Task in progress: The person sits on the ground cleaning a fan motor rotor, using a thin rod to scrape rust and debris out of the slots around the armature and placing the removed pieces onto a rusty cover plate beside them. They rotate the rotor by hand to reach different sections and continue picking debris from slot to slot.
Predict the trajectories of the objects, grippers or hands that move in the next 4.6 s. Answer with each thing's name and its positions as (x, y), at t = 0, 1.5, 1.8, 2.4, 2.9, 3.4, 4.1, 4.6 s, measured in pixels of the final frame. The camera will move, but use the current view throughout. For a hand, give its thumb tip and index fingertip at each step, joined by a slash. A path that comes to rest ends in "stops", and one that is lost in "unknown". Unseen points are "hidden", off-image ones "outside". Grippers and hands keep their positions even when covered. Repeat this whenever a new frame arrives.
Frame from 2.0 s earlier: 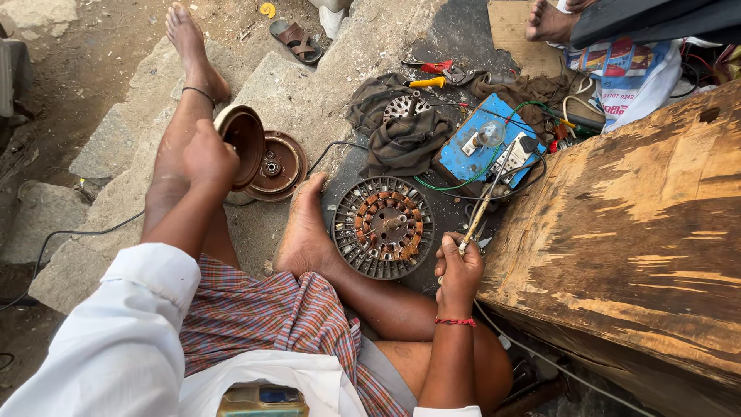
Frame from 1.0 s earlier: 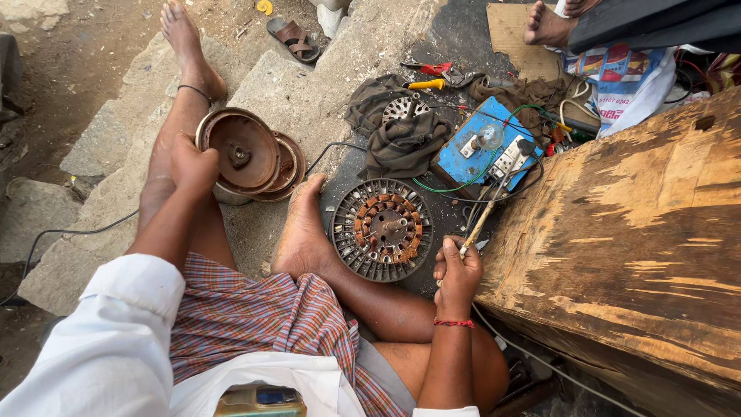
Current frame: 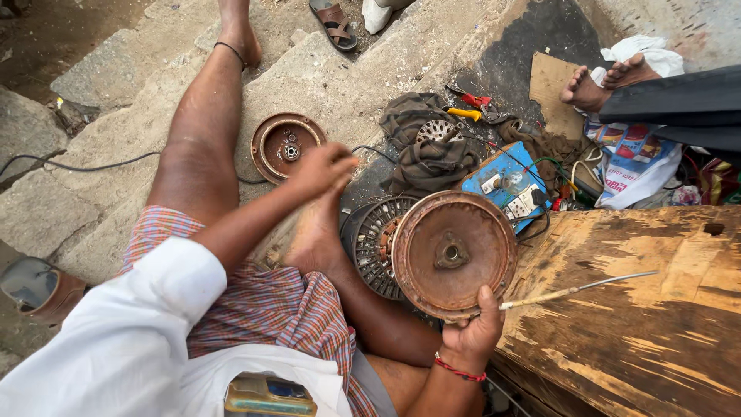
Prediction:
rusty round cover plate: (453, 254) (431, 274) (433, 272) (381, 179) (301, 163) (296, 164) (284, 173) (284, 173)
thin metal rod with pale handle: (558, 294) (547, 334) (542, 328) (590, 361) (553, 329) (520, 313) (423, 372) (384, 364)
left hand: (363, 159)/(355, 153) (461, 286)/(479, 244) (413, 286)/(416, 269) (349, 203)/(348, 197) (297, 174)/(294, 166) (293, 177)/(281, 177) (380, 289)/(383, 275) (372, 289)/(371, 277)
right hand: (486, 290)/(485, 278) (483, 330)/(485, 317) (480, 327)/(483, 315) (544, 363)/(520, 318) (521, 330)/(500, 299) (489, 306)/(476, 288) outside/(434, 414) outside/(384, 405)

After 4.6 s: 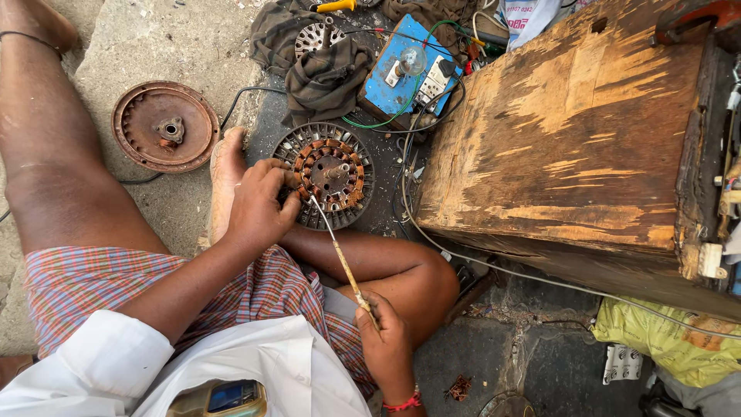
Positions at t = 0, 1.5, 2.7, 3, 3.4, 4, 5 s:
thin metal rod with pale handle: (344, 261) (381, 268) (385, 179) (344, 206) (283, 183) (271, 177) (275, 183)
fan motor rotor with copper windings: (323, 176) (335, 195) (333, 198) (326, 190) (315, 186) (305, 174) (308, 179)
left hand: (296, 195)/(289, 182) (315, 216)/(319, 207) (317, 213)/(331, 194) (302, 193)/(310, 170) (310, 219)/(313, 163) (307, 214)/(316, 149) (311, 219)/(318, 157)
right hand: (358, 310)/(359, 296) (386, 319)/(385, 307) (358, 218)/(364, 214) (339, 219)/(346, 218) (318, 208)/(321, 193) (314, 203)/(323, 195) (317, 209)/(326, 196)

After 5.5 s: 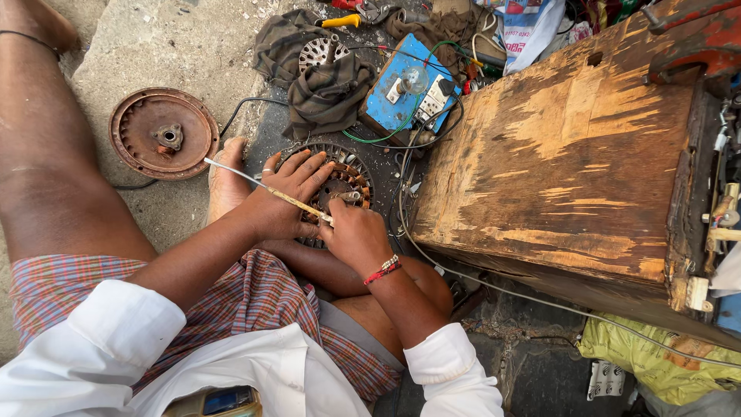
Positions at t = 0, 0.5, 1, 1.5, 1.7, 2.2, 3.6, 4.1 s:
thin metal rod with pale handle: (276, 192) (391, 196) hidden hidden hidden hidden hidden hidden
left hand: (320, 237)/(329, 164) (320, 246)/(330, 171) (320, 245)/(332, 166) (311, 239)/(333, 161) (309, 237)/(335, 162) (312, 235)/(337, 161) (313, 240)/(339, 164) (319, 236)/(345, 164)
right hand: (322, 222)/(333, 215) (397, 225)/(405, 230) (376, 219)/(380, 214) (318, 219)/(329, 222) (317, 217)/(328, 216) (320, 219)/(331, 218) (319, 222)/(330, 219) (328, 218)/(340, 218)

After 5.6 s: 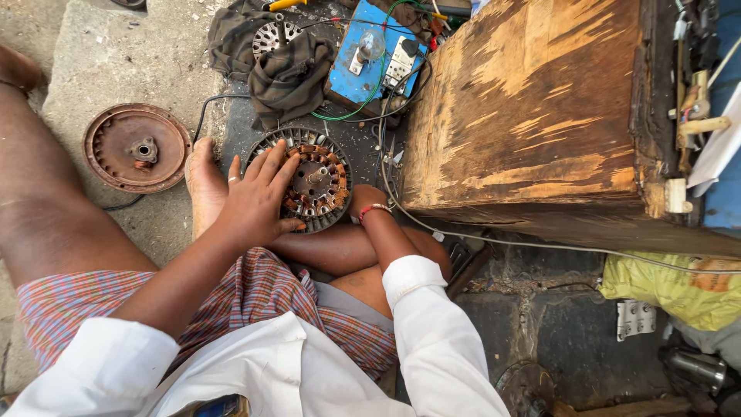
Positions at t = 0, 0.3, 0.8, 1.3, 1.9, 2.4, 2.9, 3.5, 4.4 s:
thin metal rod with pale handle: hidden (362, 157) (367, 254) (342, 251) (326, 222) (325, 211) (323, 219) (327, 222) (340, 193)
fan motor rotor with copper windings: (302, 180) (295, 178) (295, 170) (292, 168) (295, 167) (287, 167) (288, 169) (293, 166) (291, 179)
left hand: (297, 231)/(295, 156) (296, 225)/(304, 145) (305, 217)/(300, 140) (306, 222)/(293, 139) (300, 214)/(295, 126) (298, 210)/(299, 130) (297, 212)/(300, 130) (309, 210)/(311, 131) (312, 221)/(316, 143)
right hand: (344, 202)/(350, 197) (372, 181)/(379, 187) (397, 304)/(400, 295) (364, 294)/(371, 284) (342, 263)/(350, 251) (347, 256)/(360, 252) (341, 262)/(351, 251) (336, 259)/(346, 254) (370, 214)/(383, 201)

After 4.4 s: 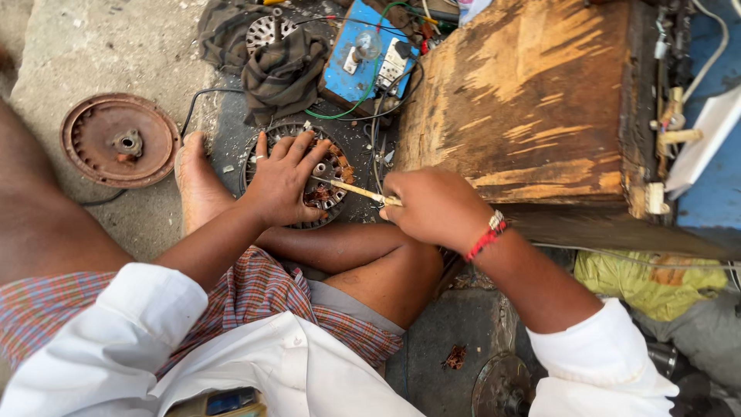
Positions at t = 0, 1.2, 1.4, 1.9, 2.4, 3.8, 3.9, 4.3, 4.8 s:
thin metal rod with pale handle: (357, 190) (355, 173) (339, 146) stops
left hand: (318, 218)/(325, 141) (311, 198)/(310, 187) (310, 203)/(307, 191) (298, 220)/(300, 138) (299, 228)/(307, 141) (304, 215)/(309, 139) (304, 218)/(310, 140) (304, 216)/(311, 141) (307, 222)/(315, 147)
right hand: (386, 211)/(397, 198) (361, 195)/(371, 191) (359, 190)/(360, 184) (294, 201)/(315, 182) (293, 193)/(310, 206) (302, 200)/(317, 207) (304, 197)/(318, 206) (305, 205)/(318, 214) (308, 209)/(321, 216)

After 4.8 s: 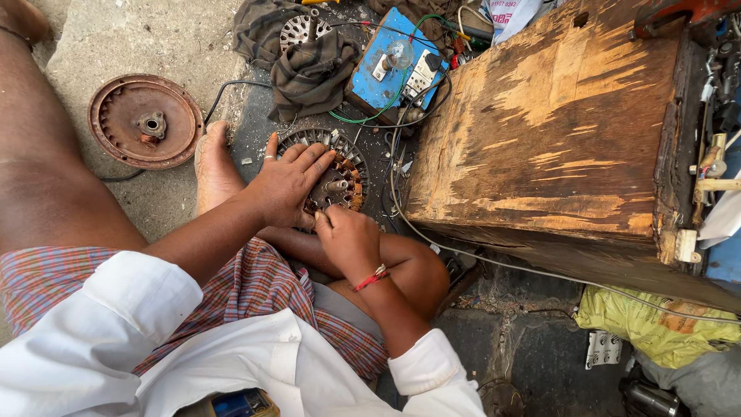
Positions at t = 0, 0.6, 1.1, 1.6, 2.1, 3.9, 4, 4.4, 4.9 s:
curved copper coil piece: hidden (322, 214) (353, 218) (243, 164) (129, 107) hidden hidden (186, 115) (186, 115)
brown-handled hand tool: (461, 283) (461, 283) (461, 283) (461, 283) (461, 283) (470, 295) (471, 290) (469, 286) (484, 272)
left hand: (314, 227)/(331, 152) (313, 229)/(329, 152) (322, 241)/(333, 160) (186, 180)/(188, 174) (133, 107)/(121, 99) unknown
right hand: (316, 214)/(329, 224) (321, 213)/(335, 224) (376, 224)/(371, 237) (322, 228)/(310, 236) (403, 242)/(389, 248) (451, 305)/(460, 306) (448, 298)/(458, 300) (447, 288)/(452, 296) (451, 269)/(453, 263)

